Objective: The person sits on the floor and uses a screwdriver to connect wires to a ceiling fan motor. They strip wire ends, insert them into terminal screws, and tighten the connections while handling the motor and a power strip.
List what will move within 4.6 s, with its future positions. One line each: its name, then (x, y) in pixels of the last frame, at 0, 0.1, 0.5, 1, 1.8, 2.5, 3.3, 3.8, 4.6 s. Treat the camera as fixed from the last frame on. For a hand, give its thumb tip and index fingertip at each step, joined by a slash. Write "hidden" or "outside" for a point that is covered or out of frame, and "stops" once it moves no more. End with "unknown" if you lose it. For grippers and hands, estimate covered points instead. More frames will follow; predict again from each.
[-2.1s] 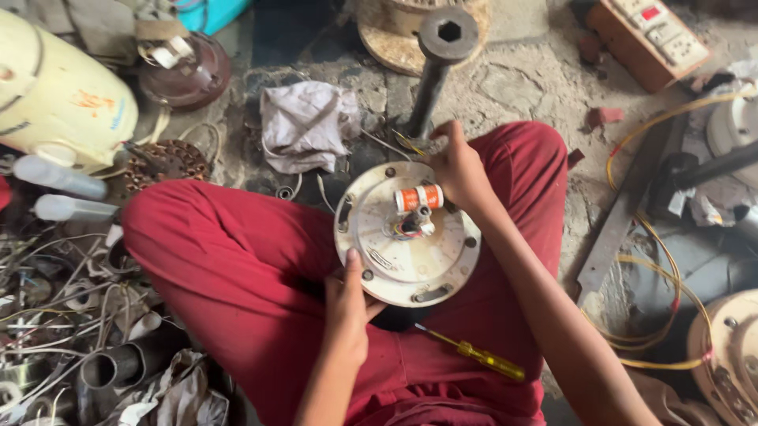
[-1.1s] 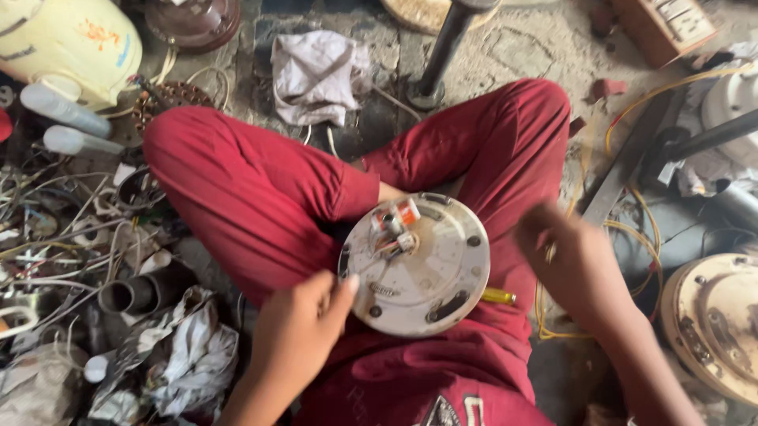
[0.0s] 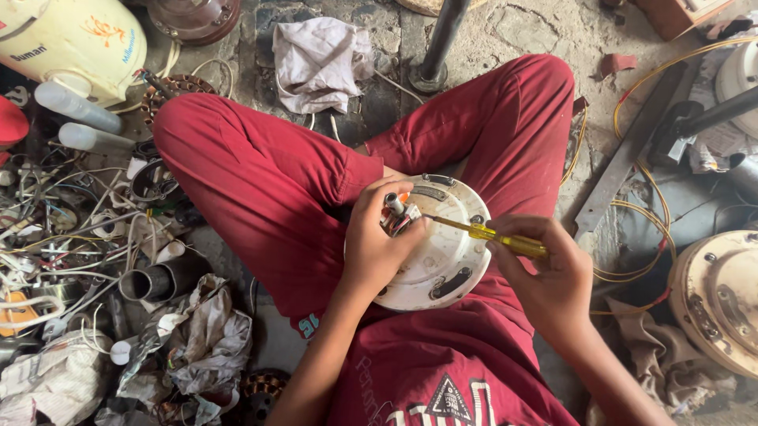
white ceiling fan motor: (419, 243) (418, 243) (420, 243) (419, 243) (436, 257) (427, 257) (418, 254) (419, 254) (414, 245)
yellow-handled screwdriver: (491, 235) (490, 234) (487, 234) (480, 232) (627, 133) (586, 165) (453, 214) (448, 220) (531, 232)
long yellow twin wire: (630, 206) (630, 206) (630, 206) (630, 206) (672, 217) (574, 310) (640, 189) (648, 191) (649, 187)
left hand: (422, 222)/(407, 188) (417, 220)/(408, 189) (417, 219)/(412, 188) (416, 219)/(410, 188) (428, 236)/(413, 200) (407, 215)/(393, 196) (398, 202)/(416, 186) (400, 201)/(420, 186) (385, 242)/(379, 246)
right hand: (494, 248)/(505, 232) (493, 247)/(507, 230) (489, 243)/(507, 221) (489, 246)/(494, 206) (608, 134)/(629, 135) (542, 183)/(542, 169) (435, 237)/(431, 220) (434, 236)/(425, 213) (481, 255)/(494, 240)

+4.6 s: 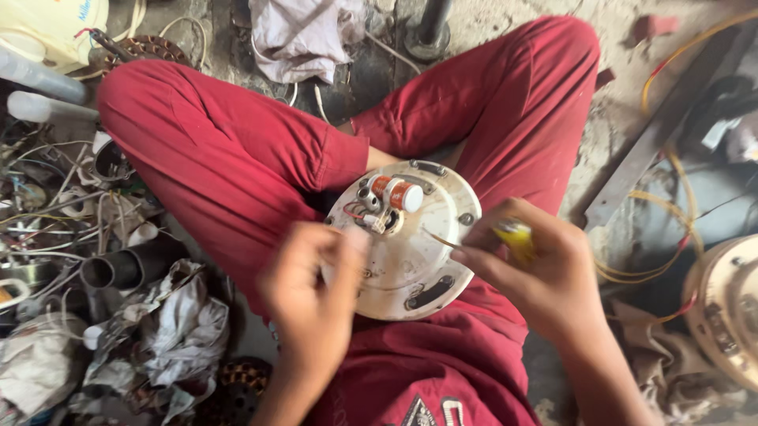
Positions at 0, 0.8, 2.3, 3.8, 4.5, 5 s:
yellow-handled screwdriver: (515, 239) (570, 243) (598, 174) (617, 190) (458, 267) (447, 247)
long yellow twin wire: (653, 199) (525, 320) (509, 308) (490, 318) (573, 276) (588, 284)
left hand: (356, 238)/(350, 242) (452, 273)/(476, 275) (449, 256)/(461, 256) (455, 258)/(466, 256) (366, 249)/(360, 235) (380, 204)/(385, 191)
right hand: (459, 259)/(474, 244) (494, 249)/(510, 198) (522, 218)/(536, 174) (540, 201)/(570, 171) (430, 271)/(431, 254) (425, 257)/(422, 239)

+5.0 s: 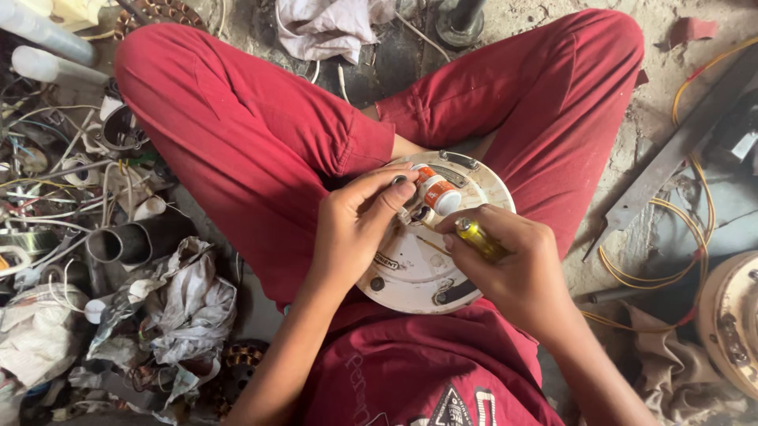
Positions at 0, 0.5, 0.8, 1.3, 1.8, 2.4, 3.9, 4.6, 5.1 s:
white ceiling fan motor: (431, 233) (435, 235) (435, 234) (438, 234) (426, 236) (413, 233) stops
yellow-handled screwdriver: (477, 238) (469, 240) (465, 239) (456, 245) (468, 226) (464, 214) (497, 237) (499, 231) (489, 238)
long yellow twin wire: (640, 284) (651, 285) (651, 285) (652, 284) (637, 281) (617, 274) (637, 291) stops
left hand: (408, 189)/(412, 175) (405, 189)/(413, 178) (406, 187)/(415, 177) (411, 190)/(414, 172) (417, 204)/(420, 169) (420, 186)/(431, 193) (424, 183)/(428, 182) stops
right hand: (453, 247)/(451, 227) (449, 245)/(444, 223) (447, 244)/(444, 220) (449, 258)/(440, 225) (462, 238)/(459, 211) (473, 228)/(452, 202) (486, 244)/(533, 227) (492, 235)/(541, 227) (501, 243)/(513, 227)

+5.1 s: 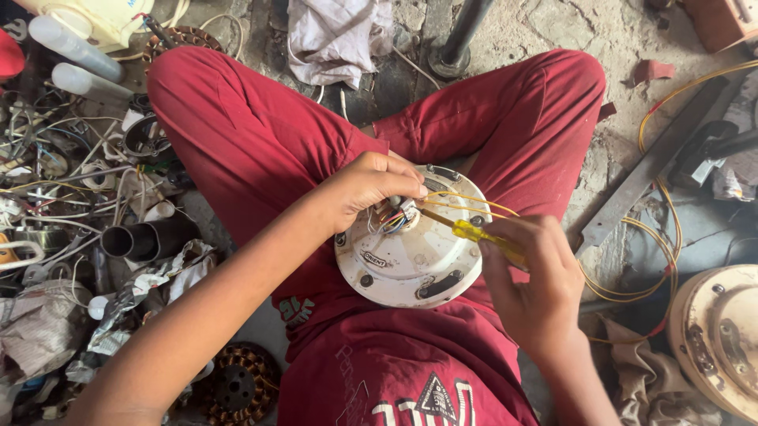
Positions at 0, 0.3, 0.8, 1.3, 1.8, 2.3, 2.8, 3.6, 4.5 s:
yellow-handled screwdriver: (478, 235) (480, 228) (491, 219) (478, 173) (463, 204) (450, 239) (441, 248) (437, 241) (439, 238)
long yellow twin wire: (618, 296) (618, 295) (622, 293) (623, 291) (611, 285) (632, 279) (643, 281) (644, 284) (601, 292)
left hand: (421, 189)/(423, 189) (418, 188)/(420, 189) (423, 186)/(426, 191) (418, 186)/(424, 189) (417, 178)/(417, 169) (429, 190)/(441, 173) (428, 193)/(445, 178) (429, 194)/(445, 179) (426, 195)/(440, 182)
right hand: (490, 242)/(500, 225) (487, 231)/(523, 186) (489, 237)/(522, 205) (439, 193)/(440, 178) (439, 216)/(426, 203) (436, 240)/(429, 219) (429, 251)/(426, 221) (423, 244)/(423, 212) (417, 232)/(412, 217)

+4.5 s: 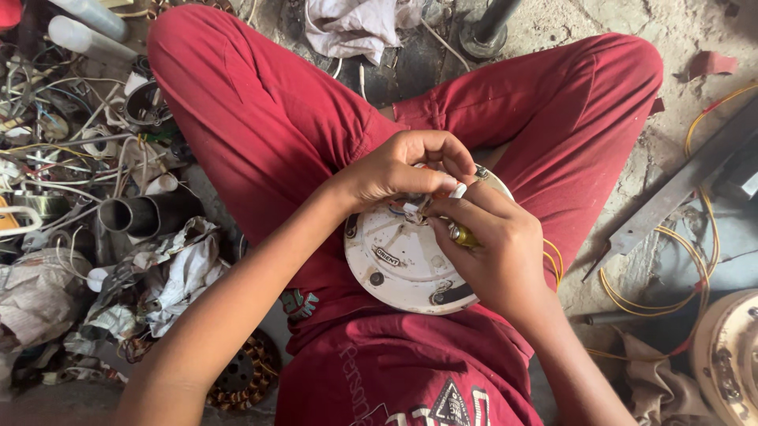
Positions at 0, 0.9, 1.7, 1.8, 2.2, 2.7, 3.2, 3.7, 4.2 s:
yellow-handled screwdriver: (462, 234) (464, 222) (466, 217) (466, 217) (463, 219) (459, 219) (450, 221) (447, 213) (537, 214)
left hand: (450, 186)/(466, 172) (448, 176)/(461, 164) (449, 165)/(462, 151) (450, 165)/(461, 150) (451, 163)/(463, 152) (452, 166)/(464, 153) (449, 163)/(463, 153) (443, 156)/(453, 147) (445, 163)/(446, 165)
right hand: (438, 226)/(434, 209) (437, 218)/(434, 199) (440, 212)/(436, 195) (439, 212)/(436, 193) (436, 213)/(433, 196) (436, 213)/(431, 198) (431, 217)/(423, 200) (445, 218)/(431, 191) (515, 202)/(517, 179)

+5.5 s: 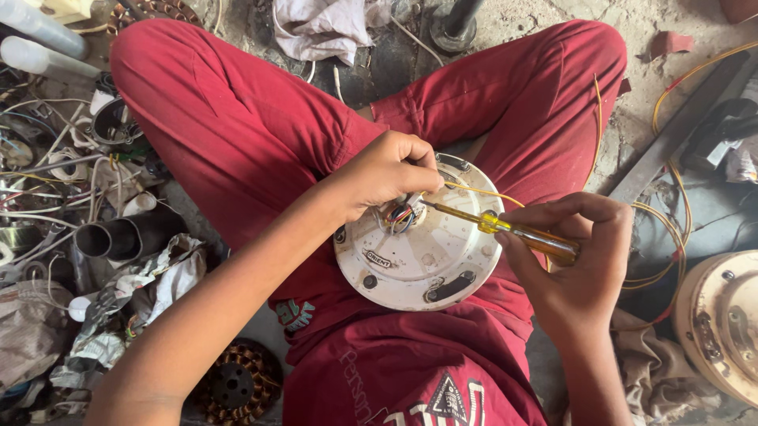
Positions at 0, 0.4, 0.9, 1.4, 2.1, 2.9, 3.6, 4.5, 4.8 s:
yellow-handled screwdriver: (507, 230) (505, 228) (501, 216) (499, 217) (486, 218) (483, 222) (490, 215) (494, 229) (494, 222)
long yellow twin wire: (646, 282) (644, 281) (655, 221) (650, 215) (637, 216) (640, 209) (643, 272) (638, 275) (631, 275)
left hand: (437, 185)/(428, 190) (437, 185)/(430, 191) (436, 183)/(427, 190) (431, 182)/(424, 186) (429, 183)/(419, 184) (418, 183)/(404, 187) stops
right hand: (505, 237)/(561, 208) (505, 235)/(562, 208) (512, 221)/(548, 168) (506, 228)/(538, 186) (487, 227)/(522, 196) (478, 233)/(497, 206) (483, 227)/(509, 178) (503, 228)/(539, 218) (510, 222)/(544, 222)

